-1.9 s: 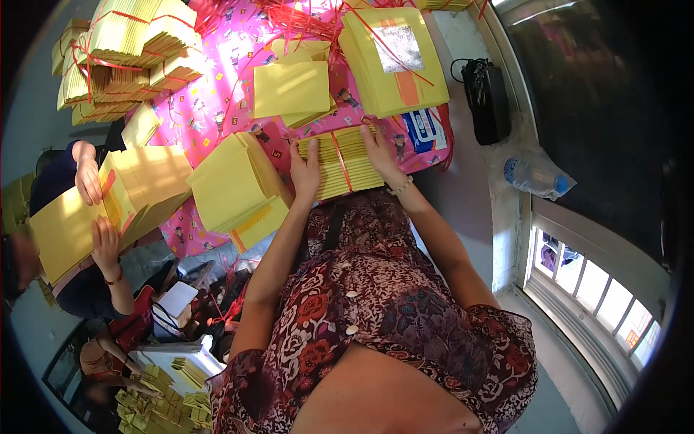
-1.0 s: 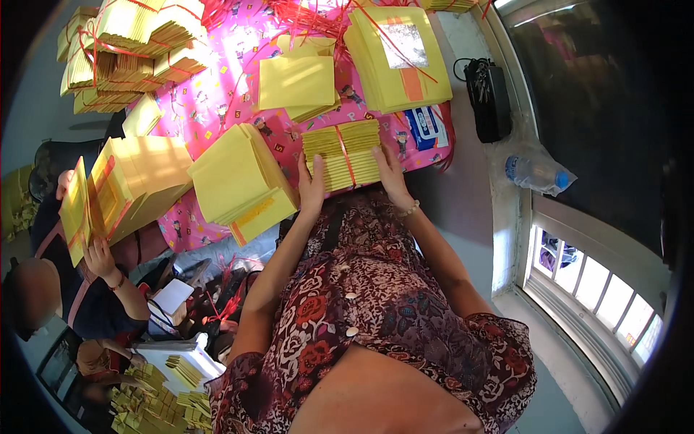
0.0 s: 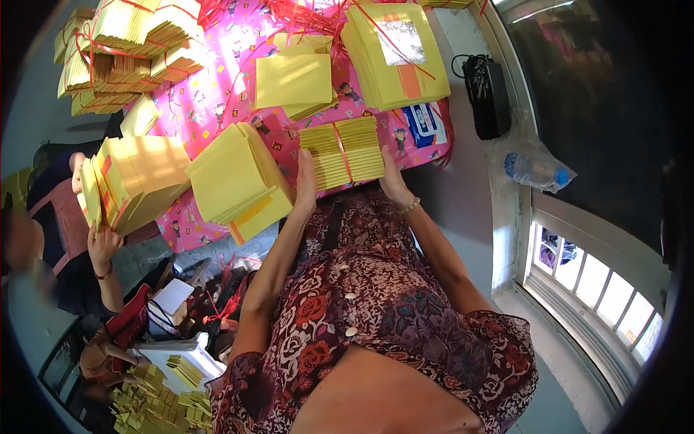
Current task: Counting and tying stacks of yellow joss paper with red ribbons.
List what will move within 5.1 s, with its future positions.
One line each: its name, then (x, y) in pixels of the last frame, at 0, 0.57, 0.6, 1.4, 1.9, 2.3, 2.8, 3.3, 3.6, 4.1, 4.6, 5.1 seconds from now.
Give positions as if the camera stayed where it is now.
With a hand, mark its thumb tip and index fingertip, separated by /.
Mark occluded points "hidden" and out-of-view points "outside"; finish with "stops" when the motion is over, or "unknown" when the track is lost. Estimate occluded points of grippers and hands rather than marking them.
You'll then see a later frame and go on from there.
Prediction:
left hand: (304, 152)/(313, 147) (286, 149)/(301, 144) (282, 148)/(300, 144) (303, 144)/(306, 142) (326, 167)/(298, 148) (317, 159)/(301, 149) (322, 161)/(307, 148) (321, 151)/(296, 138) (323, 154)/(295, 141) (328, 164)/(294, 151) (332, 174)/(308, 161) (316, 164)/(318, 156)
right hand: (385, 147)/(364, 145) (383, 139)/(357, 146) (385, 136)/(360, 141) (381, 134)/(375, 126) (367, 166)/(378, 137) (373, 150)/(377, 137) (372, 155)/(375, 142) (370, 135)/(378, 123) (368, 144)/(378, 131) (380, 160)/(391, 144) (376, 169)/(380, 151) (383, 171)/(384, 139)

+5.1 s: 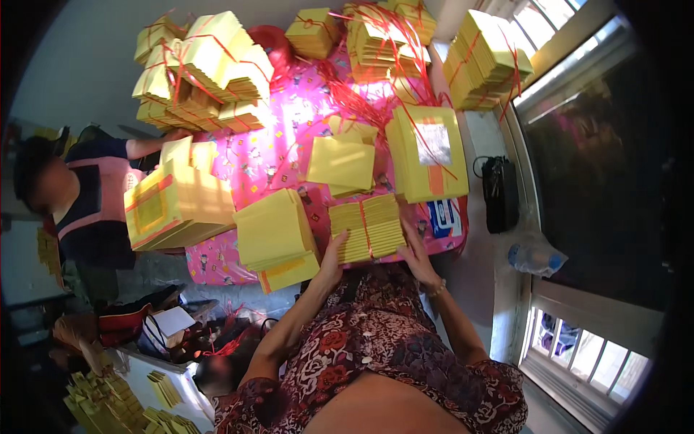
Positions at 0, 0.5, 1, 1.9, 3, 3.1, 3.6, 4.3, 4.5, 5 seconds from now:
ribbon-tied bundle of yellow joss paper: (367, 228) (344, 157) (283, 120) (286, 112) (299, 93) stops
left hand: (344, 232)/(346, 227) (312, 186)/(321, 174) (274, 133)/(277, 135) (321, 249)/(308, 220) (320, 262)/(305, 238) (320, 262)/(305, 238) (306, 265)/(294, 246) (353, 218)/(335, 194) (350, 197)/(329, 187) (329, 183)/(322, 179)
right hand: (399, 245)/(403, 219) (380, 156)/(388, 121) (298, 104)/(305, 99) (288, 126)/(285, 131) (305, 99)/(308, 105) (304, 104)/(304, 108) (314, 236)/(313, 225) (377, 156)/(390, 142) (370, 156)/(381, 141) (373, 165)/(382, 149)

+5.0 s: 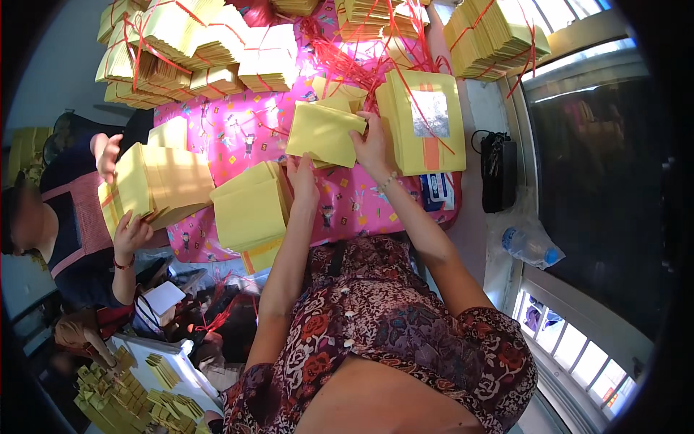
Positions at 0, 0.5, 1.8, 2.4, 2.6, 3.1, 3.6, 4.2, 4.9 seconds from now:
thick stack of folded yellow joss paper: (325, 135) (347, 141) (328, 130) (333, 128) (333, 127) (331, 129) (334, 126) (356, 168) (361, 184)
left hand: (306, 151)/(298, 146) (307, 146)/(280, 129) (310, 129)/(295, 129) (319, 124)/(318, 130) (322, 125)/(319, 130) (322, 128)/(317, 134) (329, 129)/(313, 129) (332, 175)/(329, 167) (340, 197)/(334, 182)
right hand: (353, 131)/(363, 112) (355, 121)/(345, 104) (346, 144)/(353, 124) (351, 138)/(357, 119) (350, 138)/(357, 120) (348, 139)/(354, 122) (352, 136)/(362, 119) (385, 161)/(360, 156) (386, 175)/(359, 165)

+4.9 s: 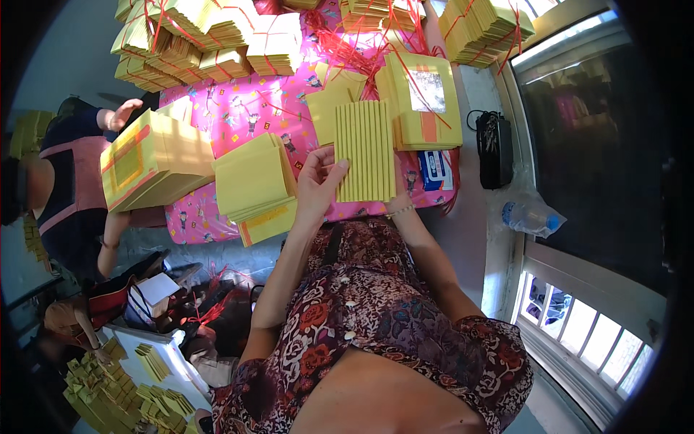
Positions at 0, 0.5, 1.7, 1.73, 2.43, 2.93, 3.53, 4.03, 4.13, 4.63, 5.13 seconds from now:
thick stack of folded yellow joss paper: (364, 151) (364, 148) (365, 141) (365, 140) (363, 137) (361, 138) (361, 138) (354, 142) (351, 147) (345, 156) (348, 169)
left hand: (343, 162)/(338, 149) (343, 160)/(334, 148) (334, 154)/(329, 142) (332, 154)/(329, 143) (342, 155)/(332, 139) (346, 155)/(326, 137) (347, 159)/(316, 137) (344, 164)/(316, 138) (338, 166)/(314, 142) (331, 168)/(312, 156) (339, 186)/(329, 168)

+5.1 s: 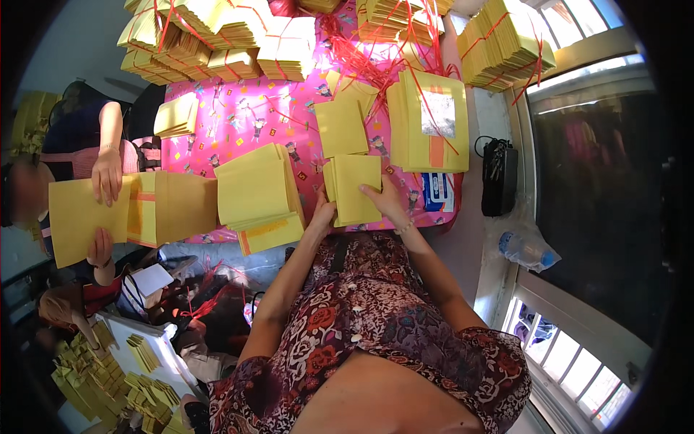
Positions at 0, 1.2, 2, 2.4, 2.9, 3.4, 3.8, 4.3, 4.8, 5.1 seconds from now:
thick stack of folded yellow joss paper: (354, 190) (348, 219) stops
small bunch of folded yellow joss paper: hidden (354, 155) (342, 126) stops
loose stack of folded yellow joss paper: (255, 186) (255, 186) (255, 186) (255, 186) (260, 184) (268, 183) (352, 178) (351, 180) stops
left hand: (342, 201)/(333, 181) (335, 168)/(319, 154) (333, 209)/(334, 195) (226, 210)/(211, 202) (239, 210)/(231, 198) (237, 207)/(233, 195) (265, 214)/(262, 201) (281, 245)/(274, 221) (276, 245)/(273, 227) (276, 242)/(270, 231)
right hand: (361, 187)/(372, 179) (360, 152)/(374, 137) (348, 121)/(364, 108) (292, 190)/(303, 183) (291, 199)/(305, 183) (307, 189)/(306, 183) (379, 186)/(372, 180) (376, 188)/(374, 182) (376, 186)/(386, 172) (309, 235)/(307, 224)

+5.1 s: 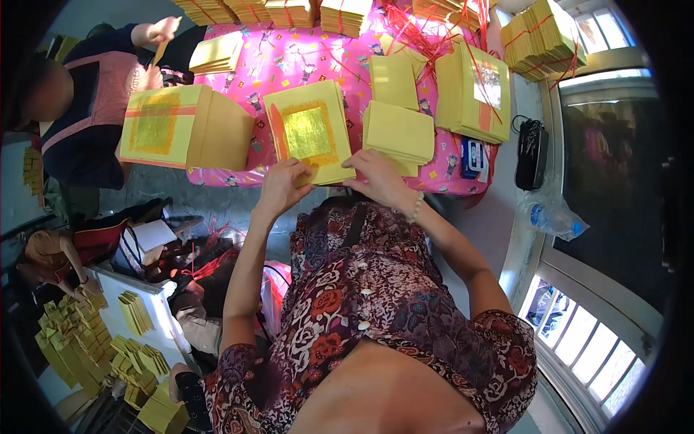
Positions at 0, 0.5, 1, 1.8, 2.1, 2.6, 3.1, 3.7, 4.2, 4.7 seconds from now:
yellow joss paper sheet with gold foil: (308, 133) (309, 134) (310, 134) (309, 126) (307, 121) (305, 114) stops
left hand: (310, 188)/(306, 173) (311, 169)/(308, 170) (311, 167)/(303, 174) (298, 175)/(298, 155) (287, 143)/(284, 138) (306, 140)/(284, 116) (331, 148)/(318, 117) (333, 148)/(319, 117) (334, 147)/(321, 118) (315, 161)/(302, 130)
right hand: (350, 181)/(350, 168) (337, 169)/(341, 166) (335, 167)/(340, 163) (335, 147)/(341, 145) (328, 121)/(331, 117) (328, 110)/(326, 98) (319, 102)/(322, 76) (309, 105)/(303, 93) (331, 129)/(335, 122) (331, 134)/(335, 127)

